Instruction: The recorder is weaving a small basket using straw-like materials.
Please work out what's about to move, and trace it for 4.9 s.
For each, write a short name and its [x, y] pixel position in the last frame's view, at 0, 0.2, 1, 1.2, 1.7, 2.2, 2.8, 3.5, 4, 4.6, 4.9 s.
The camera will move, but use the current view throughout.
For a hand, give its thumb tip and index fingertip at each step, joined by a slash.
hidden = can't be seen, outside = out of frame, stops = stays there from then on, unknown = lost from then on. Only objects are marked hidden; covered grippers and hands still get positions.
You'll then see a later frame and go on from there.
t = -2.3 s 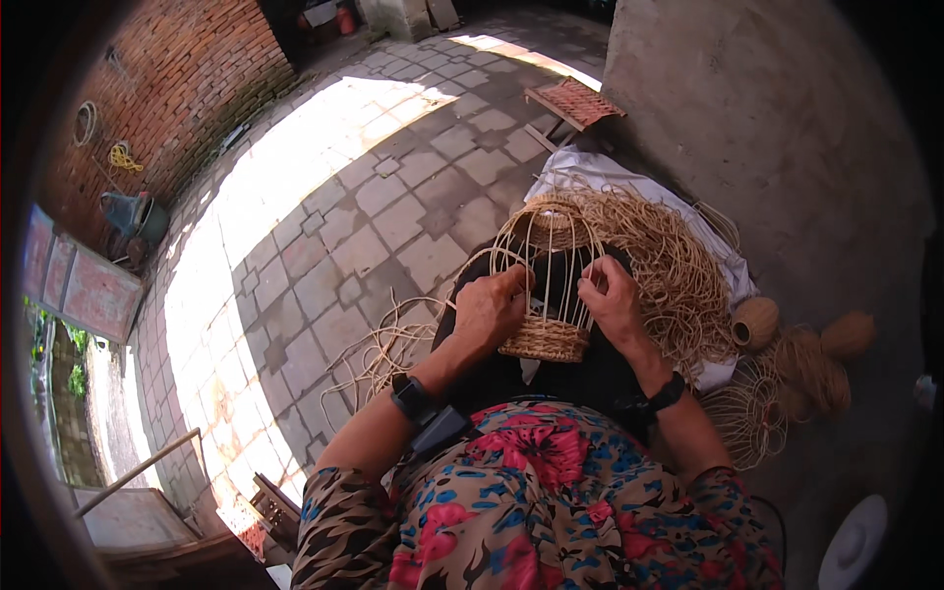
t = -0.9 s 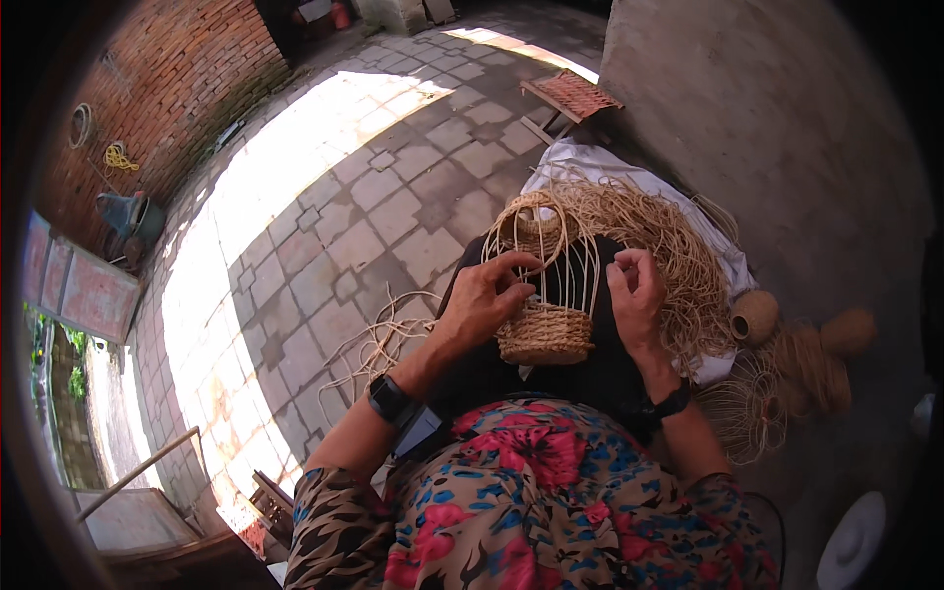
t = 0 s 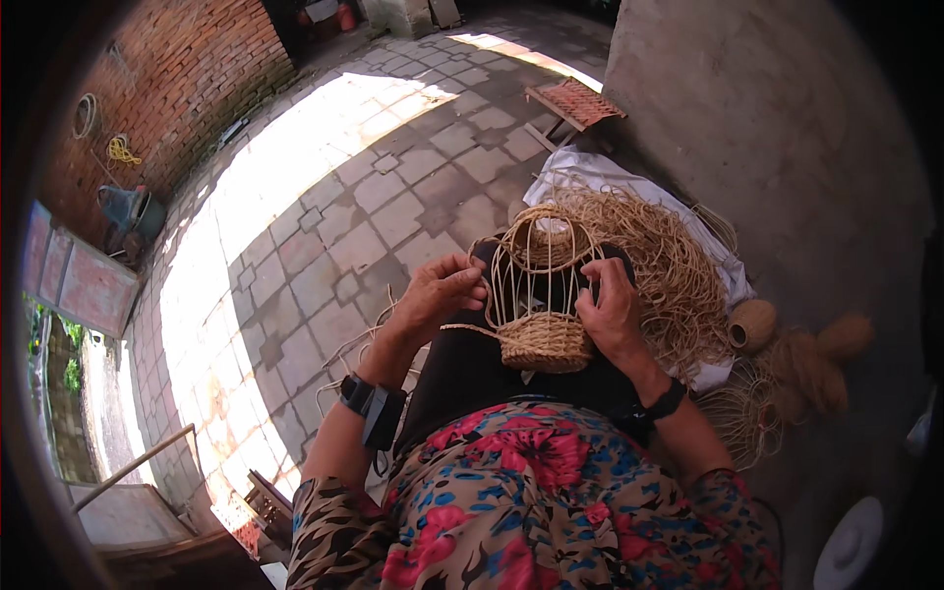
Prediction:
small woven straw basket: [544, 292] [546, 290] [545, 290] [543, 289] [545, 289] [553, 267] [544, 283] [545, 284] [548, 283] [544, 283] [538, 287]
long straw weaving strand: [469, 326] [499, 256] [415, 328] [421, 335] [493, 316] [463, 276] [455, 303] [477, 271] [507, 237] [494, 242] [488, 236]
left hand: [477, 269]/[483, 271] [522, 274]/[521, 267] [308, 332]/[309, 335] [287, 339]/[275, 341] [517, 359]/[511, 337] [494, 366]/[494, 326] [440, 324]/[445, 323] [512, 298]/[506, 301] [517, 303]/[513, 278] [472, 302]/[469, 295] [488, 280]/[488, 284]
right hand: [588, 292]/[591, 273] [593, 296]/[594, 279] [590, 297]/[589, 279] [588, 293]/[591, 283] [572, 291]/[577, 292] [602, 275]/[596, 278] [587, 295]/[586, 295] [580, 298]/[583, 300] [577, 297]/[584, 291] [567, 272]/[574, 247] [584, 285]/[589, 268]

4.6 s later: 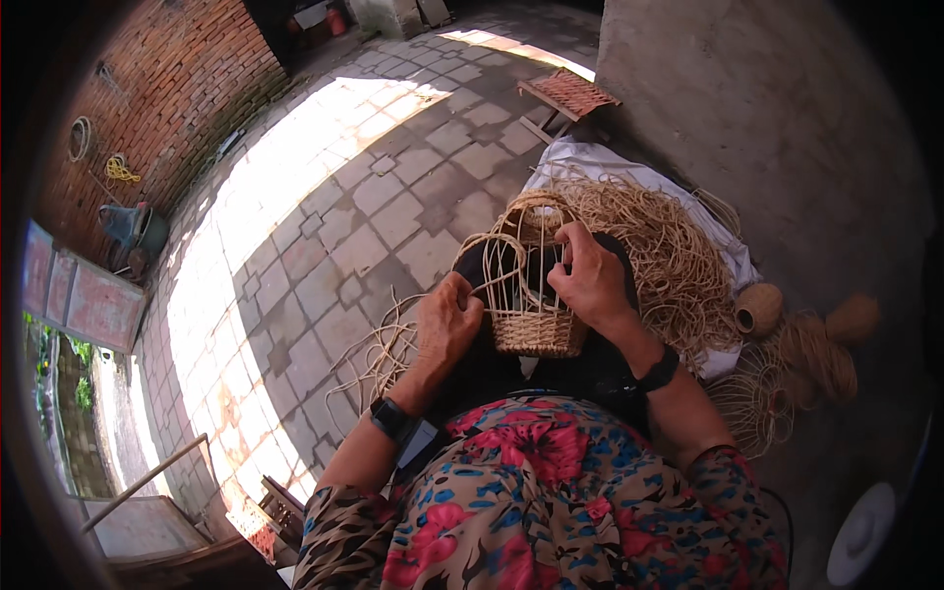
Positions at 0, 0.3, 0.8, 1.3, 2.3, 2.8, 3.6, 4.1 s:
long straw weaving strand: [487, 239] [479, 234] [499, 232] [424, 277] [410, 291] [453, 314] [508, 366] [543, 358]
left hand: [469, 301]/[465, 294] [482, 277]/[482, 282] [499, 286]/[498, 267] [368, 323]/[353, 298] [312, 351]/[313, 350] [444, 283]/[445, 287] [496, 285]/[499, 278] [506, 279]/[506, 265]
right hand: [561, 265]/[567, 240] [580, 277]/[584, 260] [580, 274]/[584, 260] [585, 276]/[588, 264] [572, 266]/[583, 247] [580, 273]/[583, 258] [590, 276]/[592, 267] [604, 271]/[616, 256]

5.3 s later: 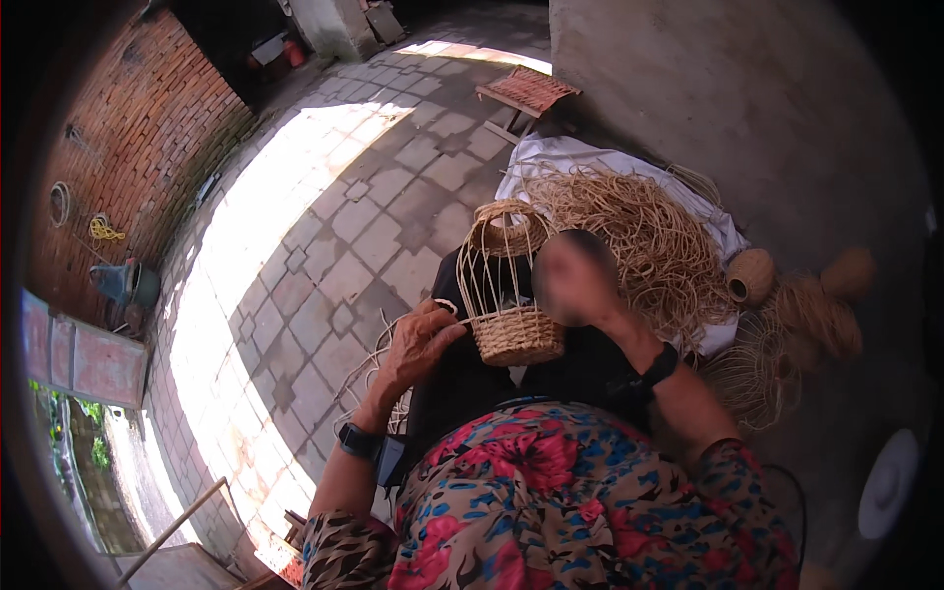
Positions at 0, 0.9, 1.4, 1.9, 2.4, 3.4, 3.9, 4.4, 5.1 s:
long straw weaving strand: [459, 322] [430, 351] [427, 347] [515, 367] [526, 386] [412, 355] [454, 330] [452, 315] [444, 248]
left hand: [463, 332]/[454, 330] [340, 328]/[343, 319] [437, 302]/[446, 294] [497, 291]/[492, 270] [488, 302]/[483, 294] [290, 404]/[282, 393] [440, 333]/[435, 324] [424, 310]/[438, 311] [487, 284]/[479, 270]
right hand: [548, 281]/[550, 267] [555, 284]/[556, 269] [494, 277]/[490, 263] [532, 273]/[531, 265] [546, 271]/[543, 265] [555, 274]/[557, 266] [559, 282]/[557, 274] [564, 273]/[557, 257] [569, 274]/[564, 266]

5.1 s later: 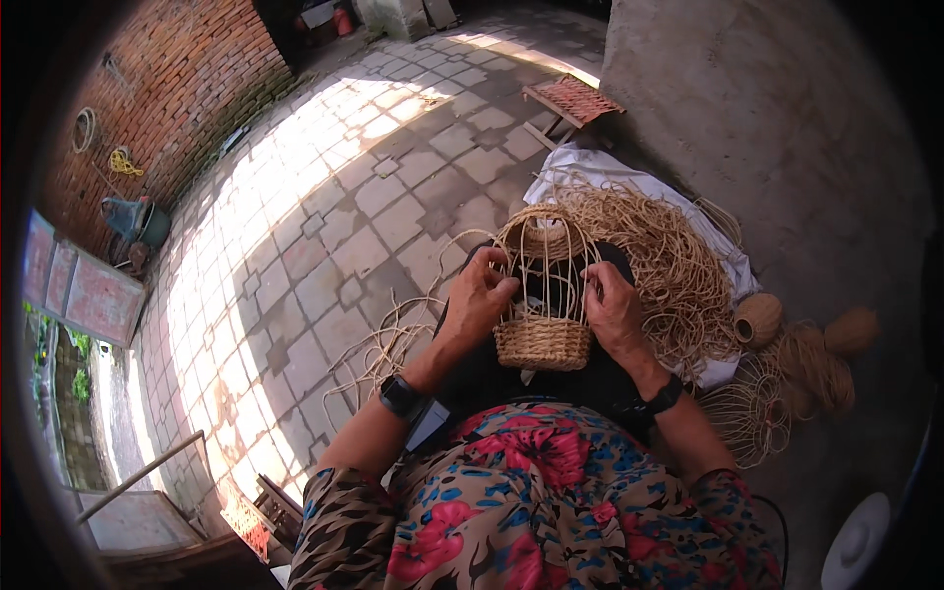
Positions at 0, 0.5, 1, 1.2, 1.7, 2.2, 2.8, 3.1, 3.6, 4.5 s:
long straw weaving strand: [475, 236] [468, 279] [472, 324] [475, 298] [520, 250] [483, 289] [445, 262] [464, 231] [497, 218] [499, 290]
left hand: [512, 280]/[506, 264] [468, 302]/[480, 294] [453, 295]/[467, 308] [454, 283]/[464, 295] [515, 267]/[513, 261] [469, 306]/[472, 294] [447, 298]/[447, 299] [472, 260]/[479, 263] [515, 262]/[516, 260] [472, 310]/[467, 306]
right hand: [593, 284]/[591, 275] [588, 288]/[588, 278] [561, 279]/[574, 253] [580, 278]/[591, 256] [585, 281]/[596, 265] [583, 282]/[597, 255] [554, 276]/[568, 264] [575, 279]/[586, 278] [580, 279]/[589, 281] [588, 289]/[597, 288]

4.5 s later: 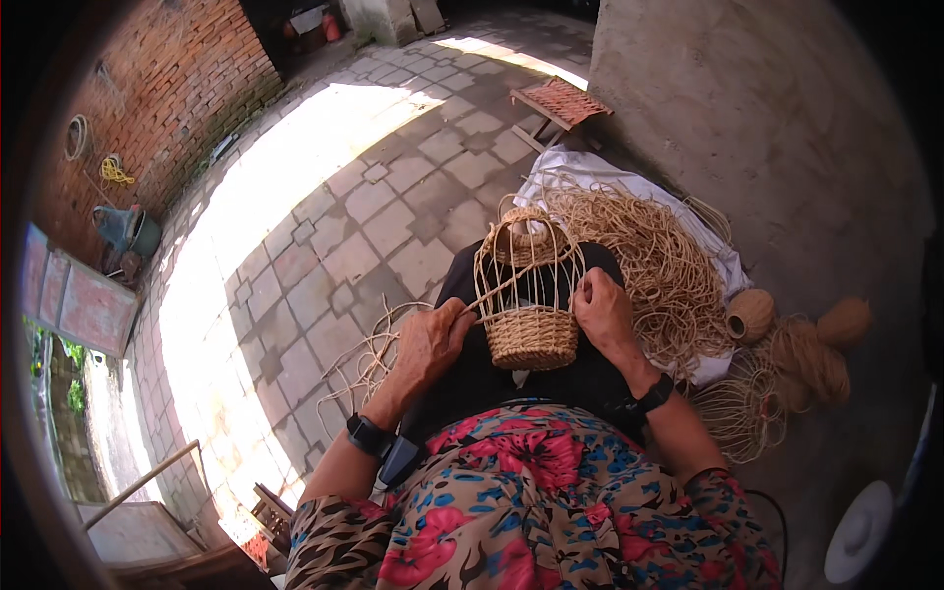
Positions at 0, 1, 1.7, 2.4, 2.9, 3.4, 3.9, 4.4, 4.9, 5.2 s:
long straw weaving strand: [490, 294] [445, 343] [473, 323] [424, 303] [447, 326] [460, 326] [462, 330] [456, 325] [533, 286] [539, 282]
left hand: [463, 315]/[458, 310] [335, 341]/[332, 349] [487, 262]/[482, 243] [349, 330]/[344, 331] [414, 320]/[410, 308] [492, 367]/[493, 353] [493, 388]/[490, 382] [485, 368]/[482, 361] [522, 279]/[534, 267] [532, 307]/[537, 298]
right hand: [578, 290]/[588, 288] [545, 266]/[548, 248] [594, 283]/[593, 277] [590, 288]/[591, 283] [590, 290]/[588, 284] [591, 294]/[588, 293] [588, 300]/[587, 297] [591, 302]/[588, 297] [542, 317]/[542, 316] [553, 309]/[548, 310]

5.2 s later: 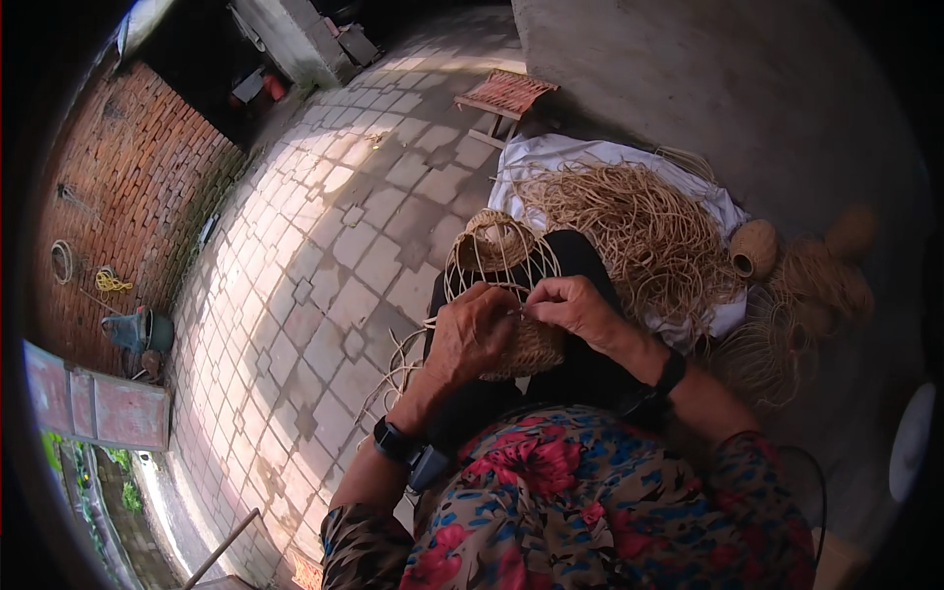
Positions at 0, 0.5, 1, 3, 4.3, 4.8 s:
long straw weaving strand: [509, 291] [488, 279] [472, 300] [555, 297] [446, 312] [387, 322]
left hand: [508, 318]/[511, 308] [520, 316]/[527, 303] [523, 350]/[519, 339] [468, 326]/[473, 334] [395, 334]/[397, 320] [324, 362]/[318, 363]
right hand: [532, 313]/[527, 315] [524, 320]/[521, 304] [530, 303]/[538, 300] [599, 245]/[606, 244] [542, 263]/[545, 263] [541, 314]/[527, 305]

